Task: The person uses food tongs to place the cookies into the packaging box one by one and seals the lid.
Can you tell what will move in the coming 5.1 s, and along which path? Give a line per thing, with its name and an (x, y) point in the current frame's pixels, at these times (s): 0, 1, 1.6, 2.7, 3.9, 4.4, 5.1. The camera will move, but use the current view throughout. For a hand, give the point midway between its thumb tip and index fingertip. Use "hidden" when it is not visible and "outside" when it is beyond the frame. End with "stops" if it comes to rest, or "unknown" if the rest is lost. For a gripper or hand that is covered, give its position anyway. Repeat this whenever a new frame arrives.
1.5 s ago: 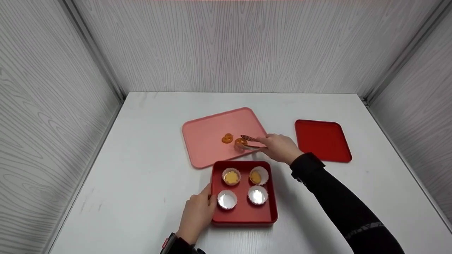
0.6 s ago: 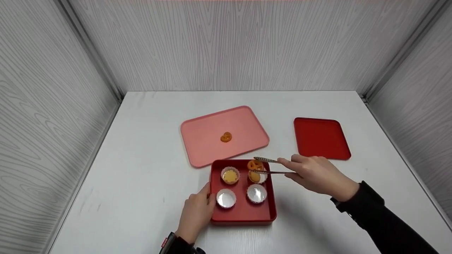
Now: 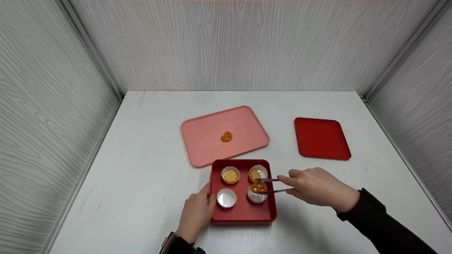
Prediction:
metal food tongs: (275, 186) (272, 188) (271, 188) (272, 188) (274, 176) (259, 148) (243, 140)
right hand: (281, 183) (274, 186) (276, 187) (280, 182) (278, 173) (259, 148) (241, 141)

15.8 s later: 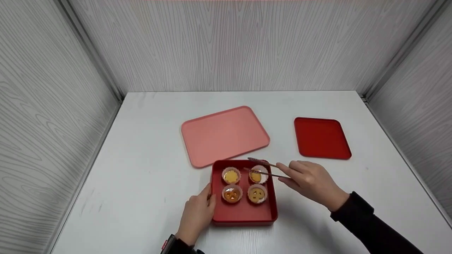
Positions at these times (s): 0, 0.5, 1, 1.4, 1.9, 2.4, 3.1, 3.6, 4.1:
metal food tongs: (270, 170) (291, 159) (288, 164) (287, 169) (286, 175) (287, 181) stops
right hand: (274, 169) (291, 159) (291, 171) (290, 173) (283, 178) (293, 164) (320, 156) stops

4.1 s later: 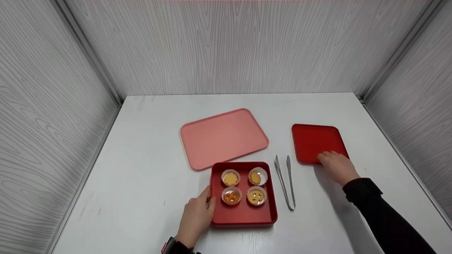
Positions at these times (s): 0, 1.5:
right hand: (320, 160) (326, 135)

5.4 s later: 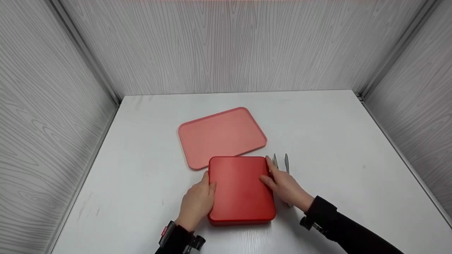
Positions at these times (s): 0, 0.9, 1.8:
left hand: (209, 174) (210, 168) (211, 156)
right hand: (260, 163) (258, 158) (257, 153)

